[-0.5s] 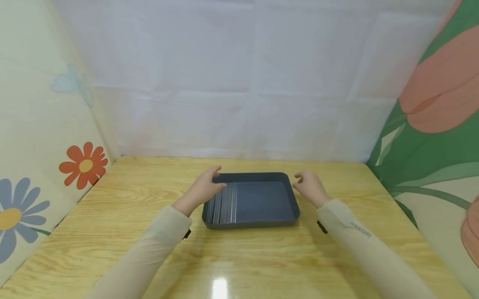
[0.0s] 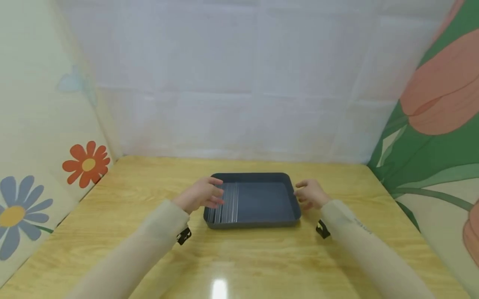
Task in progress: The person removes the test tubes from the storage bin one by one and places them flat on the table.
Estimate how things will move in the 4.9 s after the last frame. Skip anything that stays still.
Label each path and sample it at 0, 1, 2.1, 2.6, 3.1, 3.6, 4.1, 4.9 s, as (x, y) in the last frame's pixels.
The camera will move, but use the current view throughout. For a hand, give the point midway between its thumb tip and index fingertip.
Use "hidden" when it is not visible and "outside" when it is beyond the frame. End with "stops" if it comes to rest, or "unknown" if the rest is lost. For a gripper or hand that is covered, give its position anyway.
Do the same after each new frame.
clear glass test tube: (235, 203) (235, 203) (245, 205) (246, 205) (248, 204) (248, 200) (247, 194) (233, 188)
left hand: (215, 187) (229, 189) (237, 197) (238, 199) (242, 200) (243, 199) (242, 186) (228, 179)

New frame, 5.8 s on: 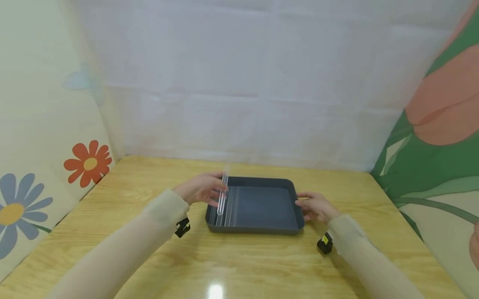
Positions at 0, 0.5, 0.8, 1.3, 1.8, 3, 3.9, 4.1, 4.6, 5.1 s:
clear glass test tube: (223, 192) (217, 189) (213, 189) (206, 190) (203, 192) (191, 195) (174, 194) (173, 193) (169, 195) (159, 198)
left hand: (219, 179) (211, 179) (207, 180) (202, 181) (199, 182) (187, 185) (170, 184) (169, 184) (165, 186) (155, 188)

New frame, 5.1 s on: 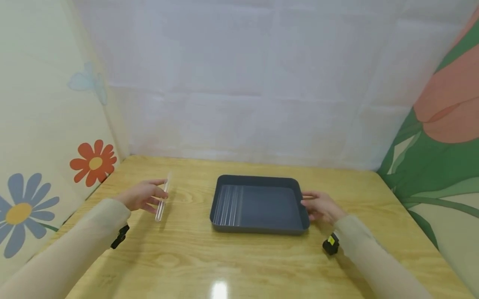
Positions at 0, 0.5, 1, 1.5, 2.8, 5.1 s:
clear glass test tube: (163, 198) (155, 197) (150, 197) (146, 196) (143, 199) (141, 202)
left hand: (158, 188) (150, 188) (145, 188) (141, 188) (139, 190) (130, 196)

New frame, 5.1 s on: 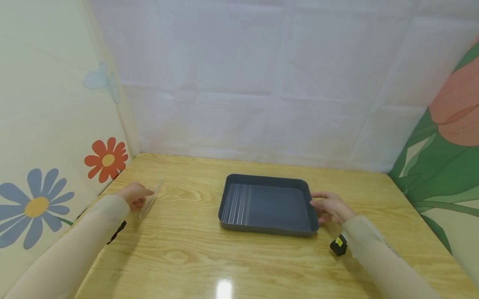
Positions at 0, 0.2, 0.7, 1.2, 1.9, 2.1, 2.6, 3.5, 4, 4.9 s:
left hand: (141, 194) (137, 195) (134, 191) (134, 187) (146, 186) (147, 187) (150, 190) (168, 193) (177, 196) (190, 190)

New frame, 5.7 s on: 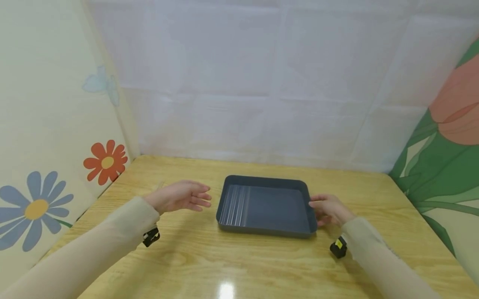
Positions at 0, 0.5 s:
left hand: (200, 189) (210, 189)

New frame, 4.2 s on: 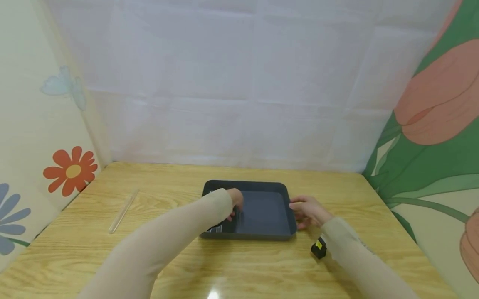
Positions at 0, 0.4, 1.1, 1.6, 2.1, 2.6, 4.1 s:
clear glass test tube: (234, 213) (238, 213) (237, 207) (237, 203) (232, 202) (227, 201) (199, 204)
left hand: (232, 207) (234, 208) (233, 194) (232, 189) (229, 188) (224, 186) (197, 191)

